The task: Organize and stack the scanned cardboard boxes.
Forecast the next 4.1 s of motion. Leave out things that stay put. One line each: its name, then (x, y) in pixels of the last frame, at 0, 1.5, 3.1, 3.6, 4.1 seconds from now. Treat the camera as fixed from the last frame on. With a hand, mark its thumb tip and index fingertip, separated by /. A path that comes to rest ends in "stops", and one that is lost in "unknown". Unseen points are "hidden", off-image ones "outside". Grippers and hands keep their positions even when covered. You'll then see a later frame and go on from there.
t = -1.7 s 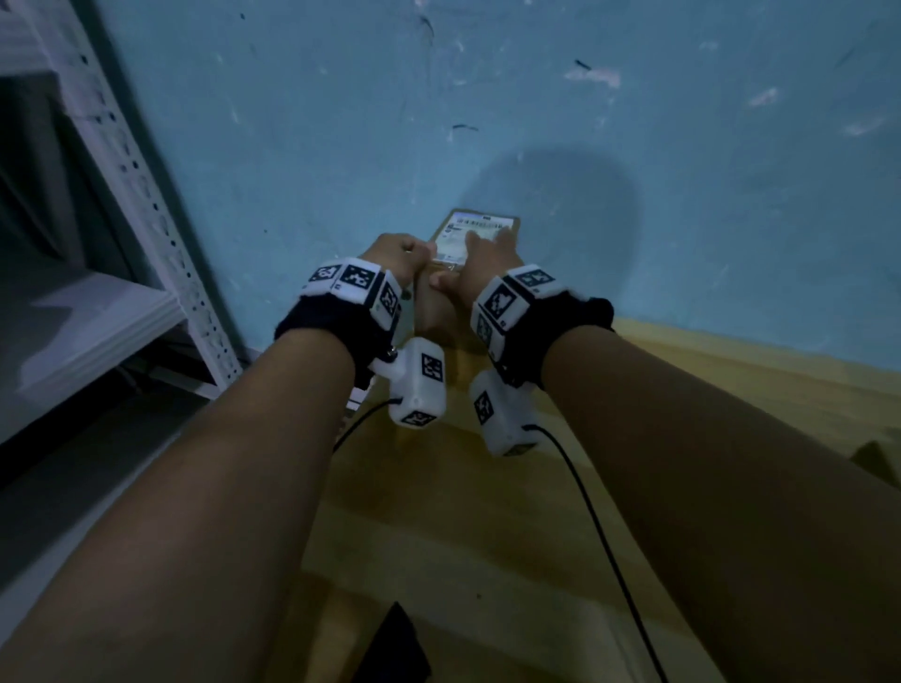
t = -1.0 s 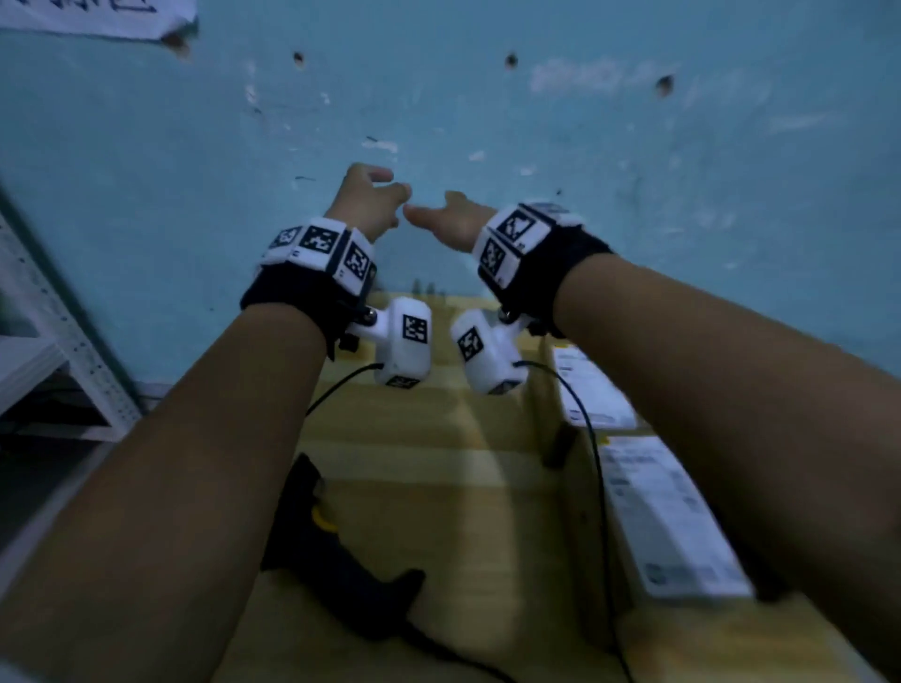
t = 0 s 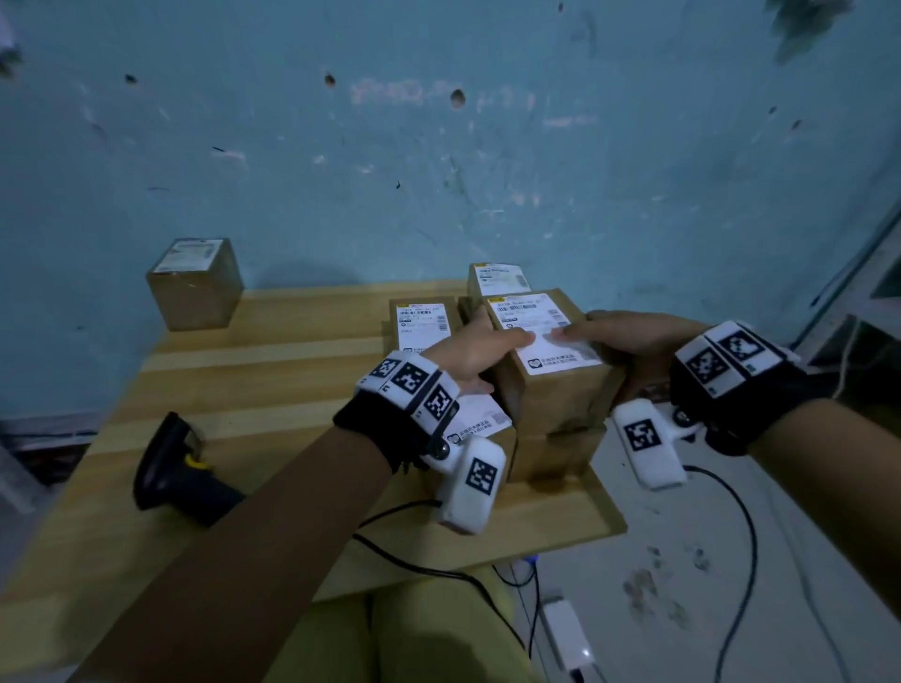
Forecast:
cardboard box with green-tinted label: (196, 283) (184, 266) (188, 285) stops
cardboard box with white label: (549, 359) (252, 282) stops
small flat cardboard box: (497, 283) hidden (453, 241) (279, 230) (176, 236)
left hand: (532, 338)/(507, 317) (191, 291)/(189, 263) (435, 251)/(443, 252) (208, 251)/(198, 234) (145, 227)/(164, 235)
right hand: (539, 348)/(547, 362) (261, 259)/(284, 263) (447, 253)/(475, 261) (288, 233)/(297, 242) (210, 226)/(220, 241)

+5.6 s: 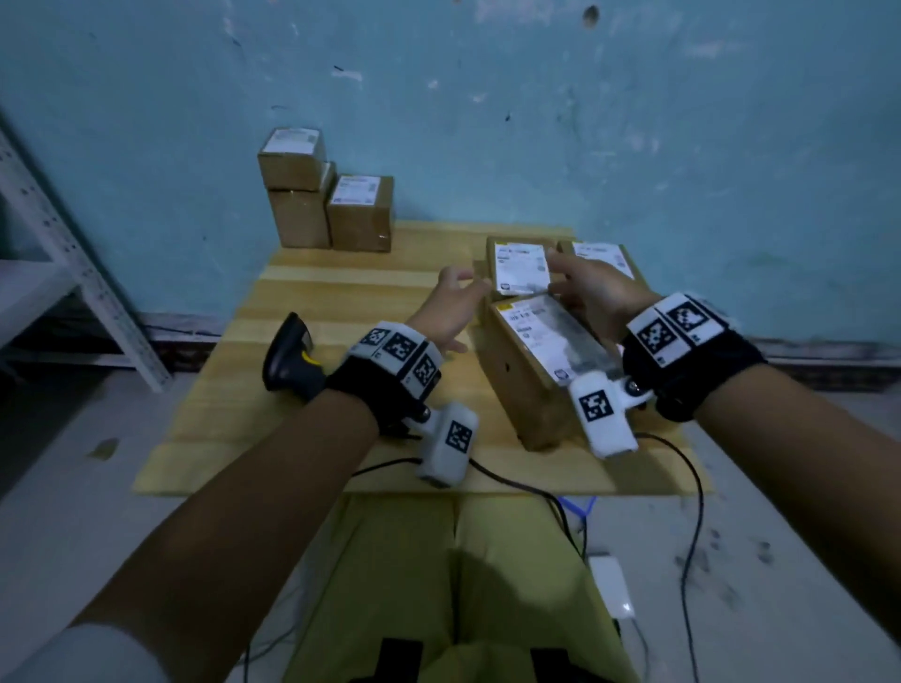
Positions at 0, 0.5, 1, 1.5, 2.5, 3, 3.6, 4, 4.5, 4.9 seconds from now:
long narrow cardboard box: (545, 366) (516, 346) (426, 290) (431, 237) (411, 206) stops
wide cardboard box with white label: (520, 268) (520, 268) (520, 268) (520, 268) (520, 268) (520, 268) (489, 256) (463, 194) (379, 132) (376, 154)
left hand: (489, 278)/(475, 274) (499, 280)/(508, 285) (397, 266)/(420, 256) (414, 225)/(428, 216) (367, 217)/(372, 195) (415, 205)/(424, 193) (481, 257)/(474, 249) (471, 211)/(459, 169) (383, 138)/(358, 105) (273, 121)/(244, 109)
right hand: (534, 251)/(535, 272) (501, 279)/(510, 298) (415, 267)/(409, 261) (408, 247)/(433, 217) (394, 211)/(415, 175) (472, 179)/(495, 182) (502, 252)/(511, 254) (452, 226)/(471, 198) (373, 146)/(402, 120) (372, 170)/(396, 135)

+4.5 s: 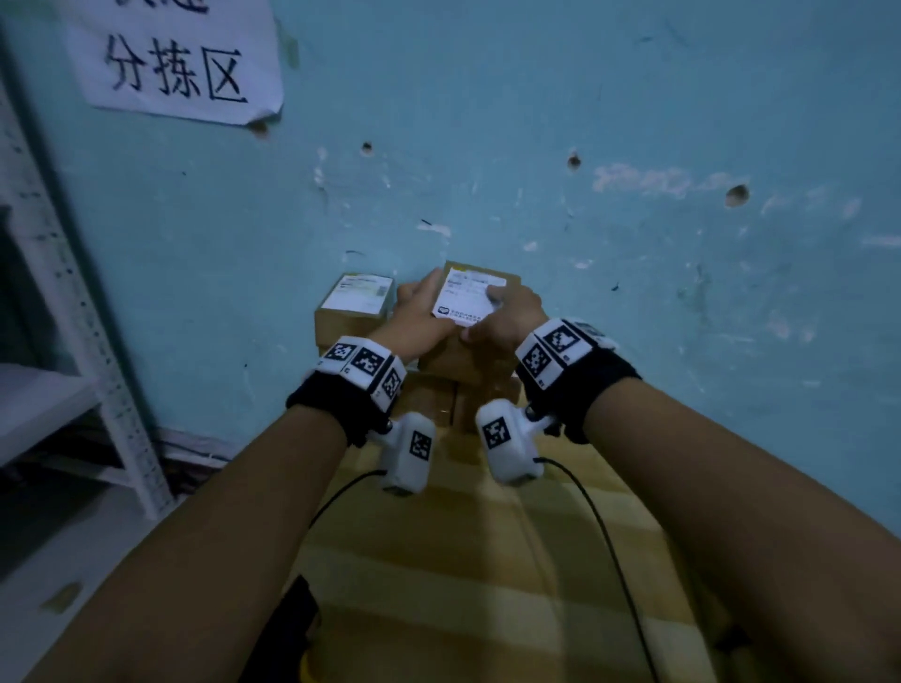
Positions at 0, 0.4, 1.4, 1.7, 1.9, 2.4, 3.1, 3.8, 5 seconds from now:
wide cardboard box with white label: (472, 318) (458, 329) (420, 325) (425, 336) stops
long cardboard box with white label: outside outside outside outside outside outside outside (528, 328) (507, 338)
cube-like cardboard box with white label: (799, 554) (799, 554) (799, 554) (799, 554) (799, 554) (799, 554) (799, 554) hidden (774, 562)
left hand: (474, 322)/(446, 273) (342, 279)/(313, 261) (336, 278)/(328, 307) (347, 275)/(329, 269) (495, 290)/(472, 287) (864, 676)/(754, 593) (749, 600)/(650, 564) (343, 283)/(286, 285) (743, 480)/(674, 451)
right hand: (458, 324)/(495, 291) (448, 342)/(482, 299) (419, 341)/(446, 298) (485, 345)/(525, 302) (601, 376)/(636, 337) outside (753, 652)/(747, 671) (538, 299)/(541, 325) (785, 505)/(775, 511)

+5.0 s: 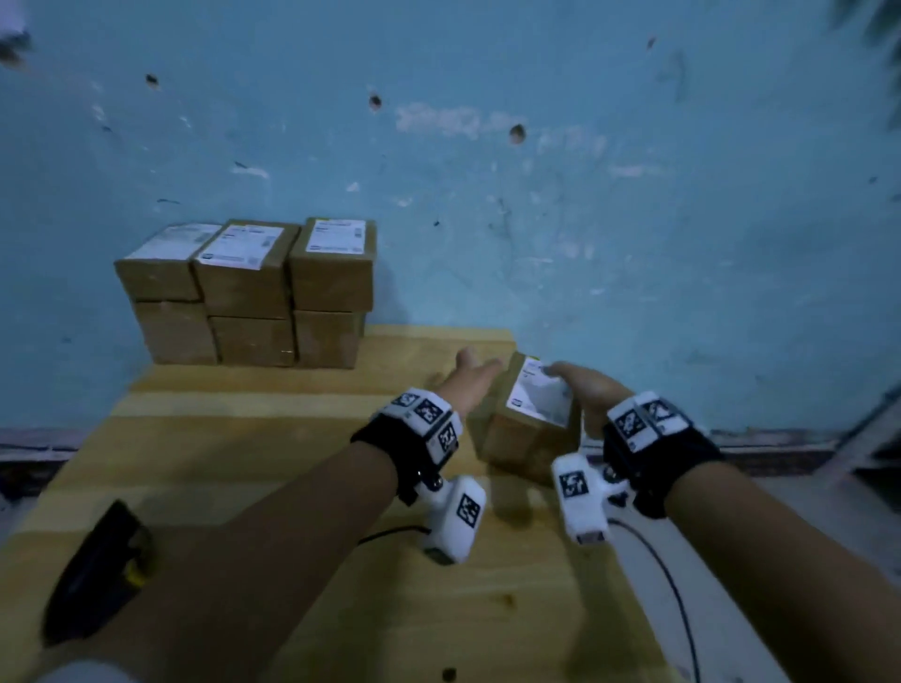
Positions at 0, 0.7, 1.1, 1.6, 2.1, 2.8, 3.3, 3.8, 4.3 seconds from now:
cube-like cardboard box with white label: (532, 415) (512, 302) (294, 183) (236, 208) (244, 209) stops
black and yellow barcode scanner: (101, 577) (101, 577) (101, 577) (101, 577) (101, 577) (101, 577) (181, 543) (456, 409) (482, 418)
left hand: (506, 359)/(471, 350) (478, 305)/(474, 270) (245, 204)/(241, 151) (193, 215)/(195, 183) (201, 209)/(176, 184) (131, 516)/(59, 483) (154, 653)/(17, 597) (467, 479)/(430, 414) (488, 478)/(464, 431)
right hand: (537, 373)/(533, 380) (497, 302)/(535, 270) (280, 210)/(340, 149) (227, 205)/(271, 170) (242, 207)/(299, 170) (181, 563)/(270, 462) outside/(224, 619) (469, 492)/(479, 480) (495, 480)/(506, 473)

